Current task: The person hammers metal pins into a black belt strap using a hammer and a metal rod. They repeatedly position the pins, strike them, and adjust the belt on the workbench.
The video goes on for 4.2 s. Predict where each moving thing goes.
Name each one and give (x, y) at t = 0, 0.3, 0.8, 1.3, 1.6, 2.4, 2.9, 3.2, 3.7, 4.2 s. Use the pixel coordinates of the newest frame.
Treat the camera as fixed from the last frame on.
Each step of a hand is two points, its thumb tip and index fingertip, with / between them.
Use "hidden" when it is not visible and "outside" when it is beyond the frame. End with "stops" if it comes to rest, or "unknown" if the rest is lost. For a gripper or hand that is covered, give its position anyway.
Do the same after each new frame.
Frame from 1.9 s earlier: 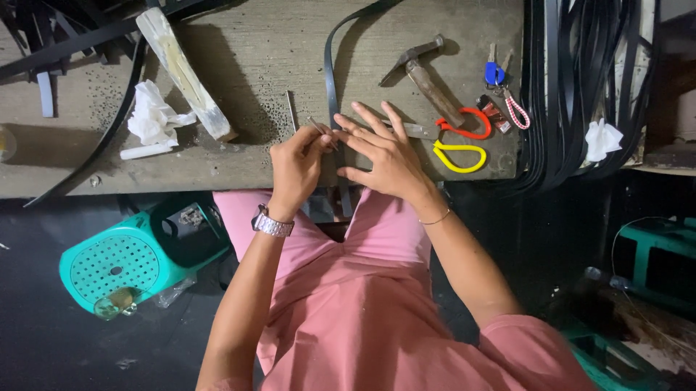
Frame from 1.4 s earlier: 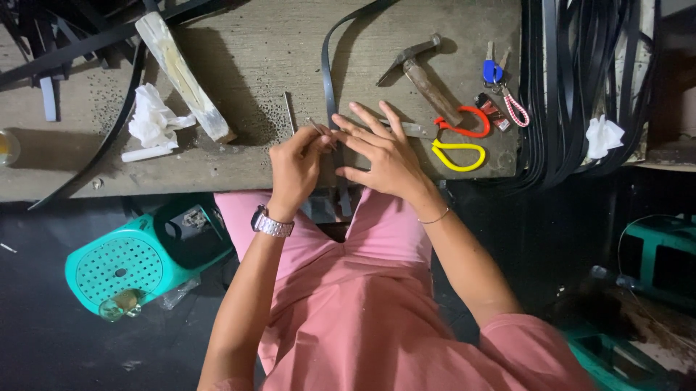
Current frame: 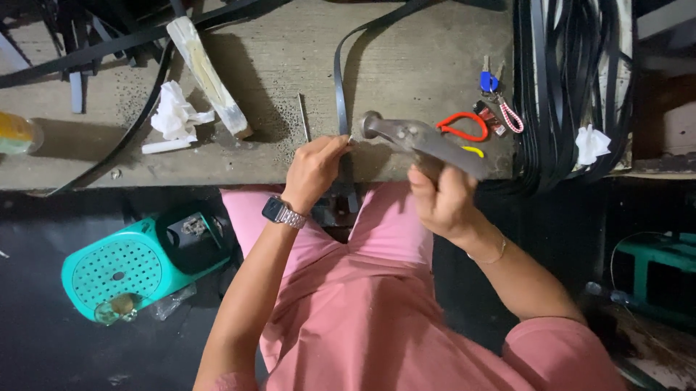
claw hammer with wooden handle: (426, 155) (422, 115) (430, 82) (430, 82) (430, 82) (430, 82) (430, 82) (437, 79) (427, 139) (441, 75)
small metal punch pin: (349, 141) (348, 142) (346, 134) (325, 118) (328, 119) (334, 121) (340, 129) stops
left hand: (343, 146)/(347, 147) (343, 145)/(348, 145) (346, 142)/(349, 141) (334, 125)/(339, 129) (336, 127)/(341, 131) (334, 131)/(343, 131) (334, 137)/(344, 140) (341, 137)/(344, 139) stops
right hand: (408, 171)/(416, 154) (418, 133)/(429, 124) (353, 148)/(353, 114) (339, 166)/(343, 127) (340, 166)/(343, 126) (340, 166)/(345, 127) (403, 116)/(414, 93) (429, 100)/(441, 90) (410, 158)/(414, 145) (437, 97)/(450, 77)

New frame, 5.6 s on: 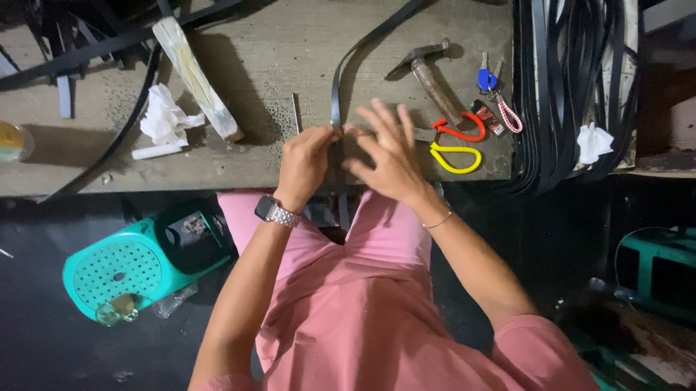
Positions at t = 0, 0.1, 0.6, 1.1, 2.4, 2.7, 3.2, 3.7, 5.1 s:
claw hammer with wooden handle: (428, 79) (428, 79) (394, 126) (397, 118) (421, 81) (421, 81) (405, 110) (378, 127) (439, 72)
small metal punch pin: (334, 128) (336, 131) (340, 131) (341, 130) (324, 119) (334, 126) (340, 127) (343, 129) (325, 114)
left hand: (331, 134)/(337, 140) (327, 138)/(337, 141) (335, 138)/(336, 143) (335, 138)/(339, 140) (327, 127)/(336, 132) (328, 132)/(338, 138) (334, 135)/(337, 140) (335, 137)/(338, 141) (330, 122)/(337, 125)
right hand: (349, 156)/(354, 124) (392, 116)/(406, 95) (397, 142)/(408, 143) (396, 138)/(407, 132) (339, 166)/(339, 127) (370, 135)/(376, 109) (405, 133)/(415, 124) (388, 148)/(396, 140) (336, 168)/(344, 123)

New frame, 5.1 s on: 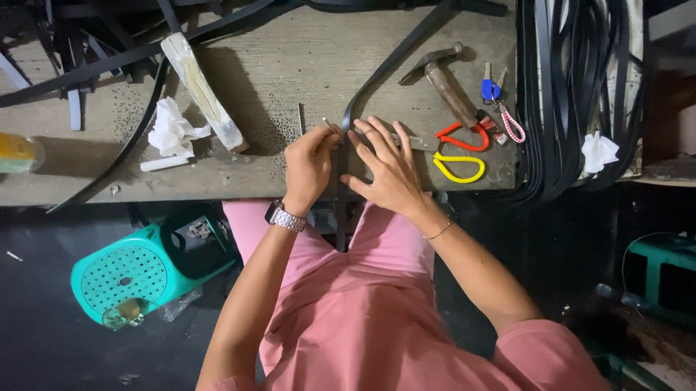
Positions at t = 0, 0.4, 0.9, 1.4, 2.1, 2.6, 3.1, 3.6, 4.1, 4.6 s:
claw hammer with wooden handle: (443, 84) (443, 84) (447, 74) (412, 147) (440, 94) stops
black belt strap: (350, 109) (350, 109) (350, 109) (350, 109) (350, 109) (362, 109) (357, 124) (303, 123) (329, 127) (329, 122)
small metal punch pin: (328, 125) (331, 127) (345, 135) (348, 134) (343, 130) (339, 168) (336, 202) (326, 212) (341, 212) (309, 180)
left hand: (333, 133)/(340, 136) (332, 134)/(341, 136) (336, 138)/(344, 143) (337, 141)/(343, 142) (338, 136)/(345, 140) (313, 180)/(319, 185) (343, 214)/(346, 214) (334, 225)/(336, 228) (345, 225)/(347, 229) (322, 191)/(323, 189)
right hand: (340, 178)/(348, 134) (338, 178)/(347, 135) (437, 97)/(448, 87) (401, 165)/(404, 141) (399, 123)/(405, 95) (341, 166)/(343, 131) (373, 91)/(377, 76) (314, 96)/(302, 88) (339, 154)/(328, 137) (331, 192)/(330, 141)

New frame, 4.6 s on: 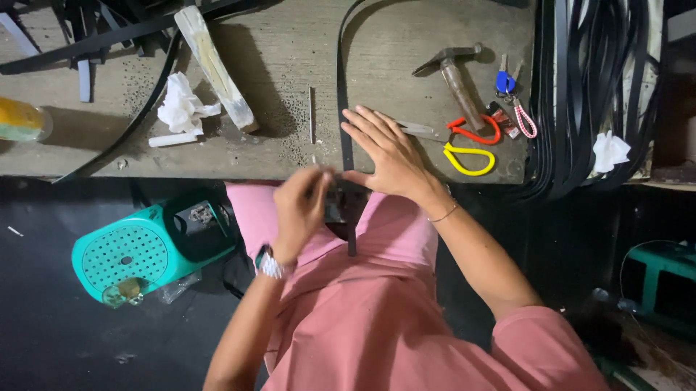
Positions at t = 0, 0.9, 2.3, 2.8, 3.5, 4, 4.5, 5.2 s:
claw hammer with wooden handle: (456, 83) (456, 83) (398, 142) (402, 131) (452, 82) (452, 82) (452, 82) (384, 127)
small metal punch pin: (318, 164) (335, 119) (347, 135) (349, 135) (322, 113) (330, 112) (338, 118) (346, 127)
left hand: (330, 176)/(332, 174) (341, 130)/(343, 130) (339, 140)/(348, 145) (339, 140)/(347, 144) (334, 120)/(340, 128) (340, 122)/(343, 127) (338, 128)/(345, 131) (335, 133)/(344, 139)
right hand: (339, 178)/(341, 125) (340, 176)/(342, 125) (396, 160)/(404, 147) (397, 151)/(400, 128) (344, 165)/(346, 124) (345, 170)/(347, 130) (346, 163)/(351, 123) (391, 146)/(398, 131)

